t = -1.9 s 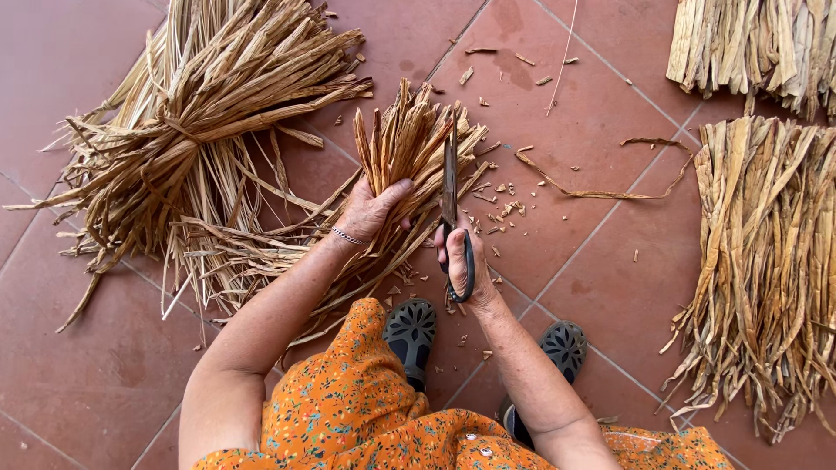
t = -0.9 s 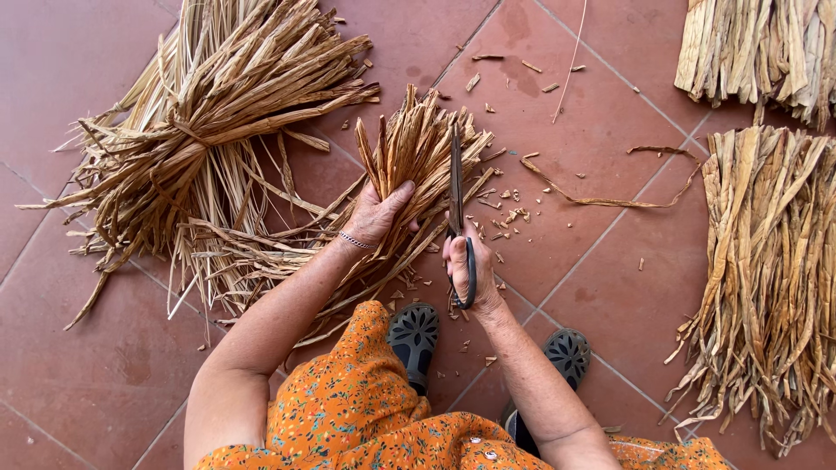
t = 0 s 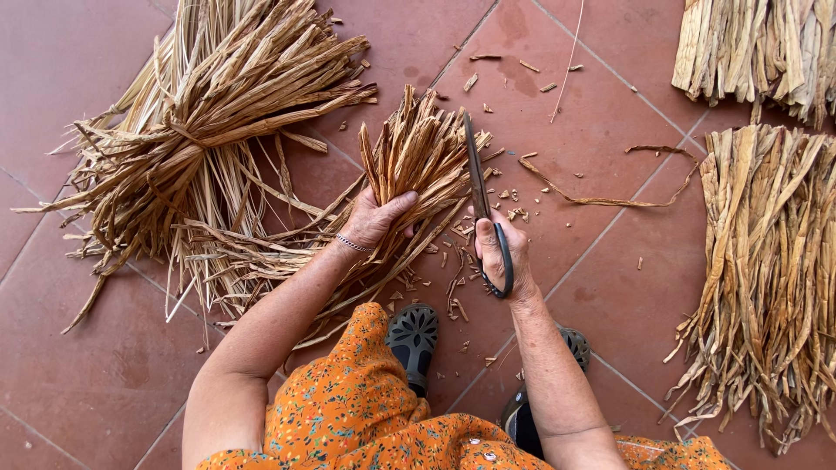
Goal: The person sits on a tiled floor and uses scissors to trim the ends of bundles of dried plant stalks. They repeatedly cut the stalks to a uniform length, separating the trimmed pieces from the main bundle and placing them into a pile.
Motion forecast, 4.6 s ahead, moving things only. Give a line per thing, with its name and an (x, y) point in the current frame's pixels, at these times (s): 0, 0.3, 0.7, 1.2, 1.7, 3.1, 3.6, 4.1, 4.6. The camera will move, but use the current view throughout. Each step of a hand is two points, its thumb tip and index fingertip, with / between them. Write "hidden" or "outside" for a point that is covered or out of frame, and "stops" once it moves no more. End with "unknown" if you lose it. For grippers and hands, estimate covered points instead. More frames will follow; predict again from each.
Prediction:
large black-handled scissors: (483, 214) (472, 221) (462, 225) (458, 218) (467, 218) (466, 223) (447, 233) stops
thick bunch of dried stalks: (395, 183) (389, 179) (388, 182) (396, 189) (400, 190) (404, 191) (408, 192) (413, 198) (415, 199)
left hand: (411, 196)/(414, 186) (404, 186)/(410, 187) (407, 189)/(410, 183) (415, 200)/(420, 195) (416, 199)/(424, 197) (423, 198)/(419, 188) (425, 198)/(413, 181) (436, 222)/(420, 186) (434, 227)/(428, 205)
right hand: (481, 220)/(472, 208) (475, 241)/(463, 209) (466, 244)/(457, 210) (455, 232)/(458, 202) (465, 227)/(453, 216) (459, 238)/(455, 217) (441, 256)/(450, 215) (447, 235)/(445, 227) (439, 250)/(455, 213)

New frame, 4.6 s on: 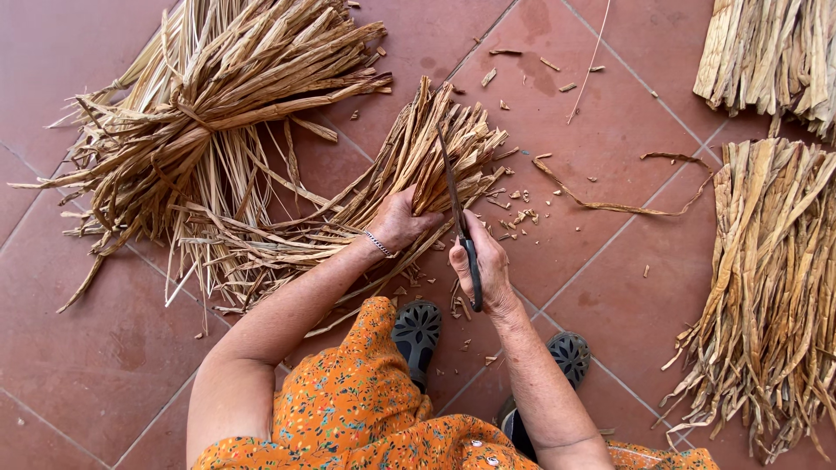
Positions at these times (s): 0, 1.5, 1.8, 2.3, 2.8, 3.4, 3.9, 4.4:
large black-handled scissors: (461, 225) (456, 211) (456, 236) (456, 236) (456, 236) (457, 214) (442, 219) (468, 229)
thick bunch of dried stalks: (423, 189) (340, 120) (387, 97) (276, 91) (431, 191) (450, 156) (421, 153) (398, 130)
left hand: (441, 219)/(436, 196) (377, 125)/(378, 122) (432, 100)/(427, 90) (91, 15)/(128, 5) (392, 232)/(390, 207) (447, 177)/(454, 153) (425, 150)/(426, 158) (410, 138)/(403, 143)
right hand: (448, 245)/(465, 207) (457, 240)/(471, 207) (384, 235)/(404, 149) (429, 162)/(429, 139) (480, 179)/(478, 179) (455, 228)/(467, 215) (445, 250)/(460, 224) (450, 245)/(461, 226)

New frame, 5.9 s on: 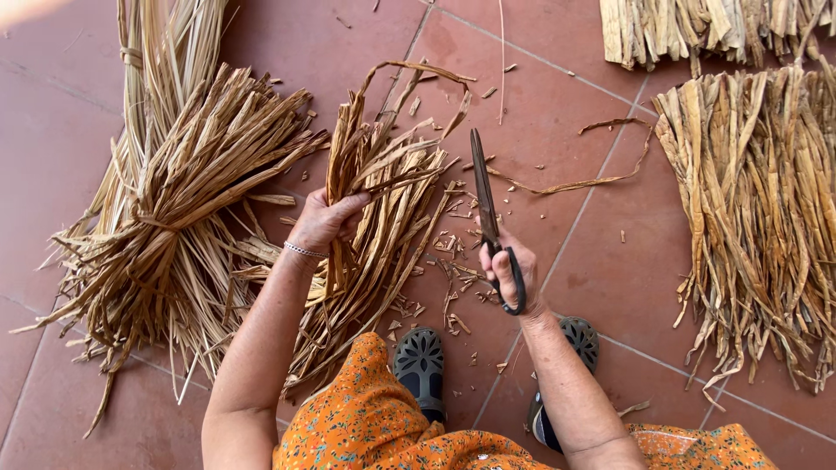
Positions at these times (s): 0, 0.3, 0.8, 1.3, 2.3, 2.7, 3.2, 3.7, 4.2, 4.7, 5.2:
large black-handled scissors: (491, 230) (485, 229) (513, 222) (522, 212) (456, 244) (465, 242) (439, 254) (426, 255) (432, 243) (404, 244) (434, 273)
thick bunch of dried stalks: (347, 183) (378, 190) (381, 198) (391, 203) (339, 195) (322, 195) (313, 198) (316, 199) (322, 196) (308, 193) (268, 190)
single long bent dried stalk: (598, 181) (598, 181) (598, 181) (598, 181) (598, 181) (598, 181) (598, 181) (598, 181) (598, 181) (598, 181) (618, 178)
left hand: (365, 197)/(359, 204) (388, 214)/(389, 210) (396, 220)/(397, 217) (391, 213)/(393, 211) (348, 201)/(350, 210) (329, 195)/(335, 210) (321, 191)/(328, 205) (323, 193)/(332, 207) (330, 196)/(333, 208) (334, 203)/(331, 205) (303, 202)/(300, 200)
right hand: (501, 256)/(480, 222) (509, 250)/(468, 216) (522, 239)/(492, 214) (544, 229)/(511, 204) (451, 261)/(458, 233) (473, 254)/(458, 239) (466, 277)/(441, 243) (455, 272)/(437, 243) (430, 256)/(429, 243) (406, 276)/(398, 251) (539, 183)/(543, 181)

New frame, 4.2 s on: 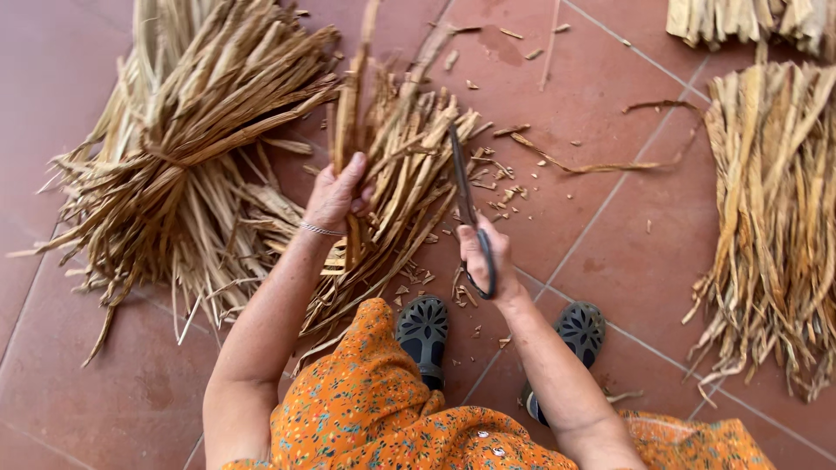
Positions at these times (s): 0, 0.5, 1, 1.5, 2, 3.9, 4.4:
large black-handled scissors: (469, 217) (437, 213) (472, 256) stops
thick bunch of dried stalks: (350, 154) (337, 150) (296, 144) (264, 145) (279, 232) (645, 180) (635, 194)
single long bent dried stalk: (630, 167) (630, 167) (680, 161) (648, 156) outside outside outside
left hand: (359, 155)/(361, 168) (363, 163)/(359, 165) (331, 159)/(328, 157) (306, 160)/(303, 159) (258, 143)/(243, 133) (650, 236)/(662, 235) (635, 287)/(677, 286)
right hand: (459, 228)/(458, 213) (428, 245)/(422, 218) (582, 159)/(588, 157) (531, 171)/(540, 156) (775, 79)/(775, 76) (810, 227)/(802, 221) outside

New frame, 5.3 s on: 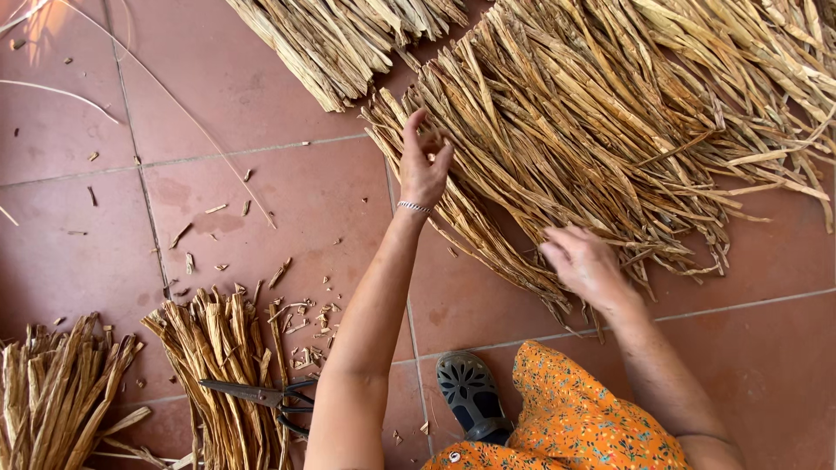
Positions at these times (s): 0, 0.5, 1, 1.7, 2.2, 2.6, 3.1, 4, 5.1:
large black-handled scissors: (270, 397) (270, 397) (270, 397) (270, 397) (268, 379) (348, 305) (368, 276) (340, 271) (372, 263)
thick bunch of dried stalks: (457, 209) (442, 178) hidden hidden hidden hidden hidden hidden hidden
small bunch of dried stalks: hidden hidden hidden hidden (201, 377) (179, 365) (91, 448) (346, 317) (312, 305)
left hand: (452, 150)/(422, 112) (444, 192)/(423, 162) (341, 264)/(340, 246) (217, 398)/(208, 388) (236, 379)/(213, 376) (183, 368)/(185, 361) (103, 427)/(117, 426) (370, 330)/(352, 291) (334, 303)/(334, 302)
right hand: (542, 249)/(545, 226) (477, 247)/(470, 207) (495, 224)/(492, 192) (304, 409)/(284, 402) (310, 390)/(295, 373) (362, 338)/(358, 298) (391, 301)/(381, 270) (352, 299)/(342, 282) (396, 297)/(389, 271)

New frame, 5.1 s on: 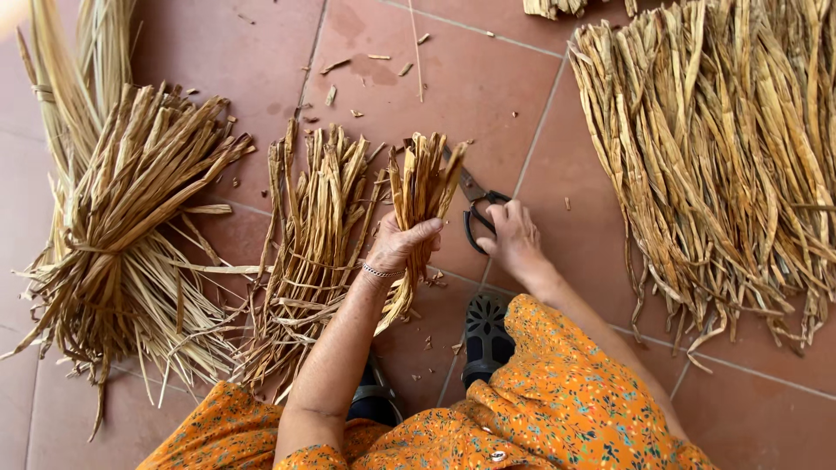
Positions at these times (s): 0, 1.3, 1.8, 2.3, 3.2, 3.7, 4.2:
large black-handled scissors: (475, 196) (509, 226) (509, 229) (501, 234) (487, 242) (480, 247) (511, 237)
right hand: (484, 239)/(491, 212) (506, 242)/(500, 210) (511, 249)/(504, 217) (506, 256)/(496, 216) (504, 261)/(482, 232) (492, 269)/(473, 245) (511, 249)/(500, 233)

